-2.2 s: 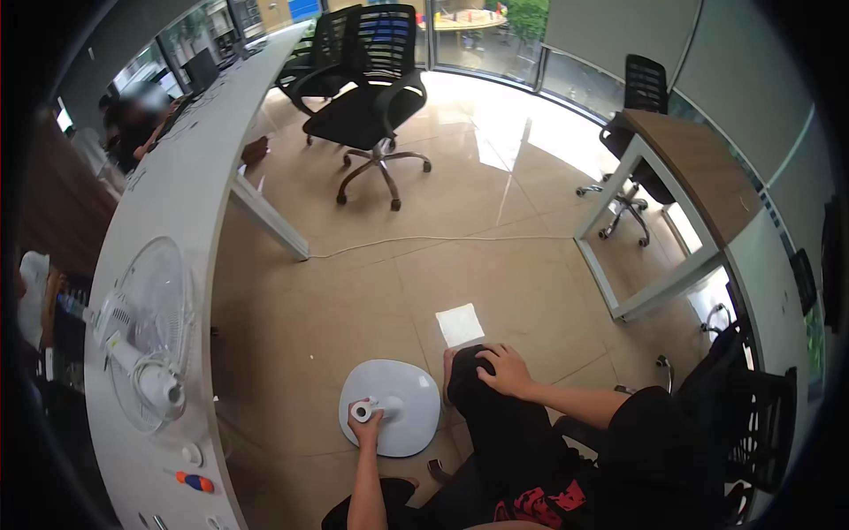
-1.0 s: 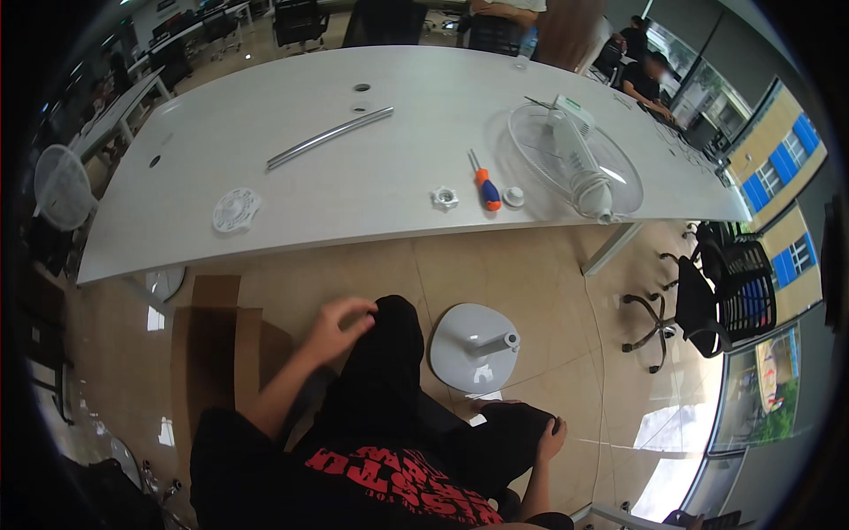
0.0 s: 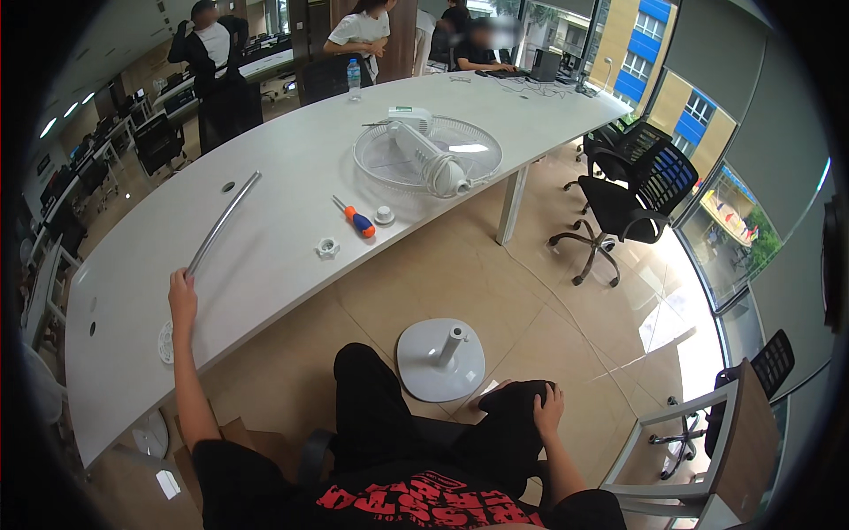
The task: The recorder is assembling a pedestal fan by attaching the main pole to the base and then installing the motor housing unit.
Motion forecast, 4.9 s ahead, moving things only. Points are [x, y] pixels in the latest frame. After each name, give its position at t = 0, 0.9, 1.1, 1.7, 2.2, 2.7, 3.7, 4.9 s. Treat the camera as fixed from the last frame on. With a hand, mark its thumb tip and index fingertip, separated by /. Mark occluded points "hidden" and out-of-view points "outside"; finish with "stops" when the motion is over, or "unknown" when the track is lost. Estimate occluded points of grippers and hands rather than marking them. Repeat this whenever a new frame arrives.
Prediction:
chrome metal pole: [220, 223] [491, 401] [485, 414] [488, 389] [496, 381] [487, 378] [524, 376] [478, 304]
left hand: [189, 276]/[184, 269] [448, 458]/[434, 458] [438, 478]/[428, 483] [422, 447]/[427, 453] [432, 432]/[433, 440] [432, 427]/[428, 435] [445, 415]/[448, 394] [428, 403]/[426, 400]
right hand: [537, 396]/[548, 384] [539, 367]/[536, 363] [569, 383]/[537, 389] [572, 349]/[540, 352] [577, 330]/[555, 337] [568, 319]/[534, 343] [619, 335]/[581, 352] [509, 263]/[486, 282]

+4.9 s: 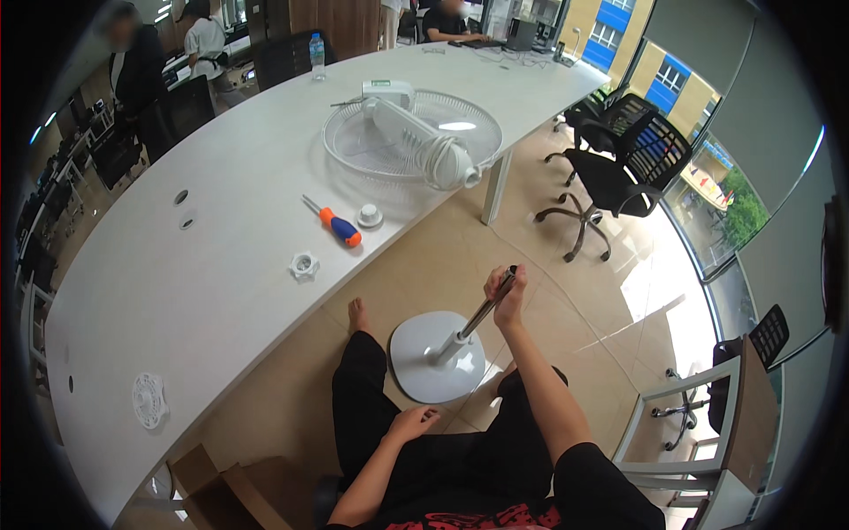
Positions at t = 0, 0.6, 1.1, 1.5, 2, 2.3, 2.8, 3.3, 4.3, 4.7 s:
chrome metal pole: [486, 307] [484, 300] [480, 302] [480, 303] [480, 304] [480, 304] [482, 306] [477, 305] [474, 320] hidden
left hand: [438, 417]/[433, 412] [439, 417]/[436, 411] [440, 417]/[436, 411] [439, 416]/[435, 410] [439, 416]/[435, 411] [438, 416]/[434, 410] [438, 416]/[434, 410] [429, 361]/[429, 360] [526, 284]/[505, 276] [494, 319]/[479, 312]
right hand: [524, 264]/[497, 286] [510, 262]/[492, 272] [477, 269]/[499, 270] [469, 268]/[499, 271] [477, 286]/[491, 279] [475, 280]/[494, 278] [470, 272]/[483, 290] [469, 266]/[479, 288] [461, 289]/[471, 274] [444, 320]/[454, 303]

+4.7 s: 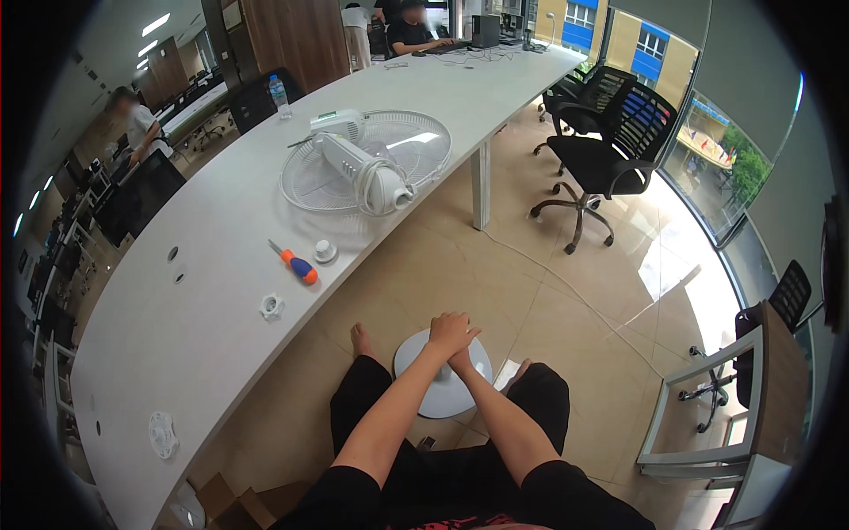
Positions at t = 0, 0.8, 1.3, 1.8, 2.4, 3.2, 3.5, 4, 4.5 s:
left hand: [478, 331]/[464, 325] [469, 341]/[460, 344] [462, 351]/[463, 346] [446, 351]/[439, 341] [447, 356]/[441, 345] [447, 364]/[441, 350] stops
right hand: [432, 337]/[441, 319] [436, 355]/[441, 339] [460, 369]/[460, 355] [452, 362]/[453, 351] [452, 360]/[453, 352] [453, 367]/[454, 357] [451, 356]/[453, 358] stops

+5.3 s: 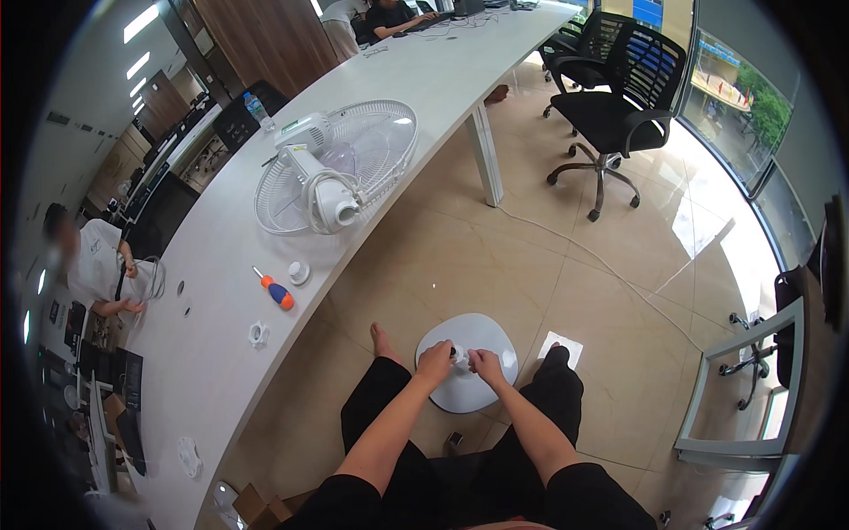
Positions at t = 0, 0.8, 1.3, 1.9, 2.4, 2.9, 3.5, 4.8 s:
left hand: [453, 359]/[448, 351] [454, 360]/[447, 351] [456, 358]/[449, 350] [458, 359]/[450, 349] [459, 359]/[451, 350] [457, 356]/[454, 352] [462, 361]/[452, 351] [292, 163]/[286, 180]

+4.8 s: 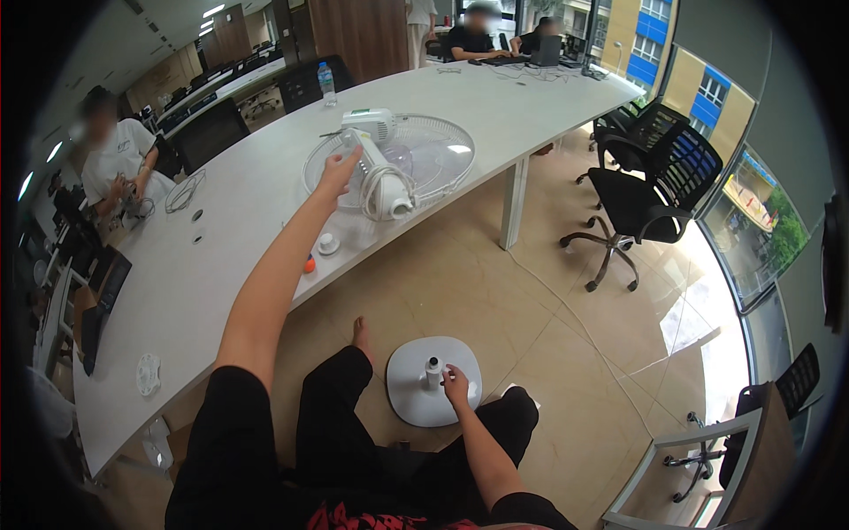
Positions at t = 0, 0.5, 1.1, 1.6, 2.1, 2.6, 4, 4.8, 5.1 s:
white fan motor housing unit: [374, 162] [371, 162] [317, 116] [453, 367] [529, 453] [514, 469] [485, 453] [520, 357] [515, 341]
left hand: [358, 146]/[342, 158] [378, 150]/[379, 159] [316, 125]/[311, 99] [394, 452]/[414, 356] [330, 439]/[395, 416] [344, 463]/[361, 444] [386, 413]/[392, 415] [476, 381]/[480, 379] [478, 378]/[483, 378]
right hand: [442, 372]/[446, 365] [444, 374]/[452, 367] [460, 366]/[468, 359] [557, 381]/[489, 283] [609, 449]/[615, 395] [618, 463]/[633, 400] [579, 455]/[580, 384] [538, 351]/[559, 298] [506, 336]/[525, 283]

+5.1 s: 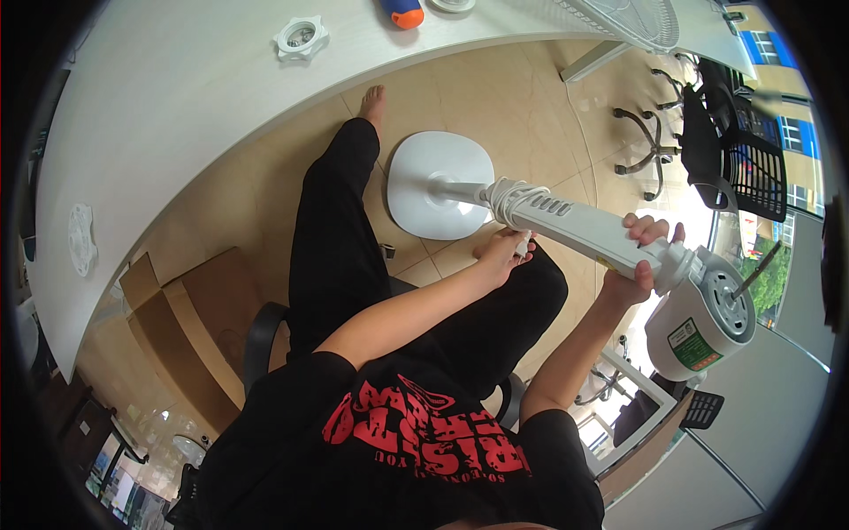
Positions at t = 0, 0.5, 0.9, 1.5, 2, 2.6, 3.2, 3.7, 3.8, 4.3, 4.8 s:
white fan motor housing unit: [610, 241] [577, 189] [568, 185] [563, 197] [567, 203] [580, 203] [598, 198] [589, 188] [588, 189] [586, 195] [589, 207]
left hand: [525, 231]/[529, 232] [519, 216]/[523, 217] [512, 213]/[509, 213] [504, 223]/[483, 203] [504, 223]/[514, 169] [503, 227]/[516, 176] [508, 221]/[522, 175] [506, 219]/[518, 173] [508, 221]/[518, 172] [505, 221]/[526, 162] [504, 222]/[527, 167]
right hand: [642, 267]/[678, 220] [588, 214]/[609, 149] [578, 209]/[600, 149] [554, 221]/[584, 166] [554, 227]/[587, 159] [615, 307]/[636, 229] [672, 308]/[708, 273] [671, 292]/[716, 250] [670, 289]/[715, 245] [653, 304]/[725, 248] [652, 346]/[740, 197]

